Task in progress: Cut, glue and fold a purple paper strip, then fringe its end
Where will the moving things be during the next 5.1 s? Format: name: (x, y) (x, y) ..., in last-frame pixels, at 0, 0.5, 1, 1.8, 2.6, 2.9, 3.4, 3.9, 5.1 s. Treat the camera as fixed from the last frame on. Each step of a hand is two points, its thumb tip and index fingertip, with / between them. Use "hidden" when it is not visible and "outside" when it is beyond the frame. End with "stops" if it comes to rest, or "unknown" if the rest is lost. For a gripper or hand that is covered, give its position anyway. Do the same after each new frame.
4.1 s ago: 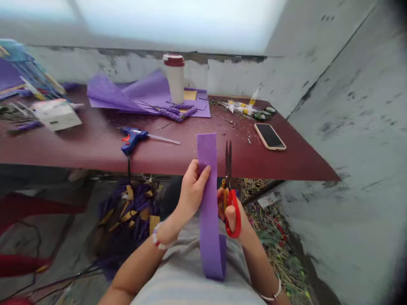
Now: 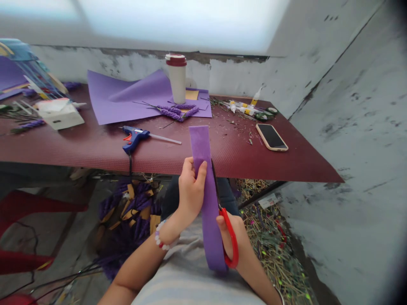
purple paper strip: (211, 202) (210, 203) (211, 214) (200, 216) (199, 227) (196, 229) (195, 229) (198, 227) (207, 219)
scissors with red and yellow handles: (221, 209) (237, 197) (261, 163) (259, 168) (250, 191) (250, 188) (252, 190) (249, 183) (240, 175)
left hand: (205, 162)/(202, 167) (208, 163)/(205, 169) (220, 176)/(219, 178) (219, 172)/(217, 181) (231, 187)/(228, 185) (231, 189)/(227, 191) (233, 192)/(228, 197) (229, 189)/(224, 191) (216, 180)/(210, 169)
right hand: (215, 215)/(221, 231) (232, 198)/(222, 212) (221, 171)/(235, 173) (238, 170)/(241, 179) (223, 186)/(230, 188) (224, 183)/(232, 186) (222, 185)/(232, 187) (222, 182)/(231, 185) (217, 182)/(231, 183)

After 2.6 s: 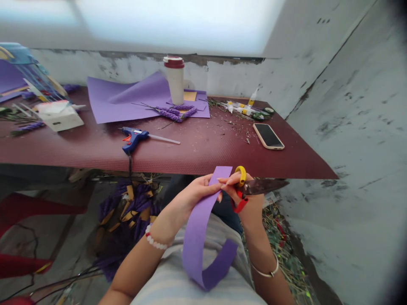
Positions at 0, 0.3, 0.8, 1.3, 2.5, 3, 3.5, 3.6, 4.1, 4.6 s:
purple paper strip: (197, 224) (195, 225) (194, 224) (197, 224) (205, 216) (205, 217) (202, 212) (201, 213) (207, 207) (204, 206)
scissors with red and yellow handles: (247, 187) (247, 184) (248, 187) (246, 181) (238, 173) (229, 175) (246, 167) (249, 165) (255, 166) (232, 184)
left hand: (228, 184)/(226, 182) (228, 186)/(225, 188) (230, 188)/(225, 193) (226, 186)/(222, 188) (214, 178)/(208, 168) (217, 180)/(213, 166) (231, 181)/(228, 175) (229, 180)/(228, 174) (223, 168)/(216, 172) (208, 162)/(207, 163)
right hand: (220, 183)/(227, 185) (222, 181)/(230, 183) (220, 183)/(230, 185) (220, 180)/(228, 182) (215, 180)/(228, 180) (216, 182)/(224, 180) (223, 181)/(235, 179) (225, 180)/(235, 179) (227, 175)/(237, 175) (231, 189)/(215, 192)

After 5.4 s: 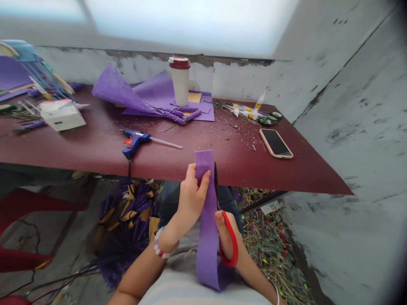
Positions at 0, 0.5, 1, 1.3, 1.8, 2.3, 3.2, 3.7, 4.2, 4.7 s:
purple paper strip: (209, 222) (207, 223) (208, 224) (206, 225) (212, 222) (207, 203) (211, 211) (210, 214) stops
scissors with red and yellow handles: (220, 212) (220, 212) (225, 205) (233, 188) (232, 181) (228, 185) (222, 193) (227, 190) (224, 197) (222, 199)
left hand: (207, 172)/(204, 173) (208, 173)/(204, 173) (208, 172)/(205, 174) (209, 171)/(207, 180) (211, 168)/(210, 174) (208, 155)/(206, 157) (208, 159)/(205, 161) (209, 159)/(207, 165) stops
right hand: (215, 209)/(219, 229) (214, 211)/(218, 232) (221, 207)/(217, 228) (229, 205)/(222, 202) (209, 194)/(219, 196) unknown

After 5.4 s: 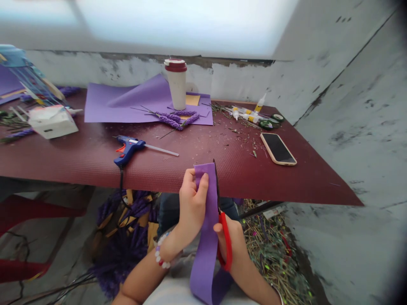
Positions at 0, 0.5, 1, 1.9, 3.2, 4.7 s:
purple paper strip: (209, 237) (208, 236) (203, 238) (193, 242) (196, 244) (197, 246)
scissors with red and yellow handles: (220, 212) (225, 207) (245, 200) (235, 205) stops
left hand: (207, 174)/(205, 178) (211, 171)/(206, 178) (213, 174)/(212, 176) (219, 179)/(217, 185) (218, 182)/(217, 188) (222, 181)/(217, 194)
right hand: (216, 225)/(211, 231) (227, 214)/(216, 227) (252, 238)/(229, 212) (219, 227)/(239, 213) (218, 221)/(237, 205) (224, 221)/(239, 212)

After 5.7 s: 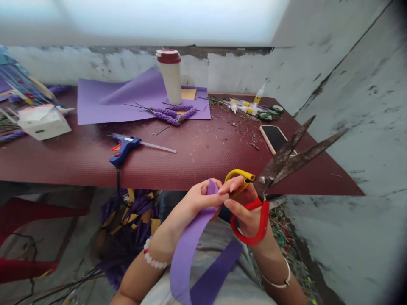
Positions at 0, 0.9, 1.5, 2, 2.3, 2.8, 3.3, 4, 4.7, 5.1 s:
purple paper strip: (186, 246) (187, 248) (186, 250) (185, 250) (185, 251) (184, 253) (190, 251) (200, 252) (204, 249) (204, 248)
scissors with red and yellow handles: (263, 184) (269, 187) (272, 190) (274, 191) (273, 190) (273, 192) (273, 190) (277, 188) (272, 183) (276, 189)
left hand: (234, 195)/(222, 194) (235, 201)/(227, 198) (236, 205)/(226, 199) (237, 209)/(226, 199) (238, 211)/(225, 198) (238, 216)/(223, 199) (238, 207)/(221, 196) (238, 201)/(218, 192) (236, 199)/(216, 191) (231, 193)/(212, 188)
right hand: (223, 199)/(229, 192) (232, 195)/(236, 195) (233, 201)/(239, 203) (234, 201)/(241, 205) (233, 202)/(242, 205) (234, 205)/(242, 208) (229, 217)/(241, 208) (235, 204)/(242, 202) (233, 199)/(242, 197) (232, 197)/(238, 195)

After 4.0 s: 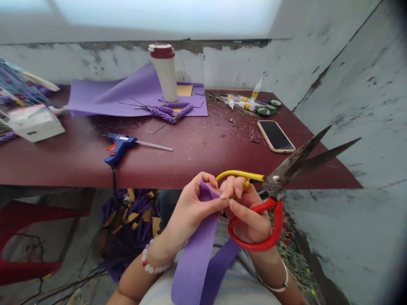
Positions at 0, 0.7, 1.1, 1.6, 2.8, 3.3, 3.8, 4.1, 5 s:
purple paper strip: (196, 250) (201, 247) (201, 246) (198, 236) (208, 216) (208, 211) (210, 222) stops
scissors with red and yellow handles: (273, 183) (269, 178) (273, 184) (280, 171) (270, 177) (255, 179) (225, 203) (223, 204) (223, 205)
left hand: (235, 198)/(215, 190) (233, 196)/(213, 188) (227, 190)/(209, 185) (214, 179)/(206, 171) (218, 167)/(208, 152) (214, 158)/(211, 164) (210, 164)/(208, 177) (209, 165)/(208, 178) (208, 167)/(209, 179)
right hand: (231, 201)/(239, 199) (230, 196)/(238, 194) (228, 194)/(235, 192) (253, 178)/(245, 185) (236, 186)/(238, 194) (226, 190)/(226, 198) (236, 226)/(209, 225) (226, 226)/(212, 229) (221, 223)/(214, 230)

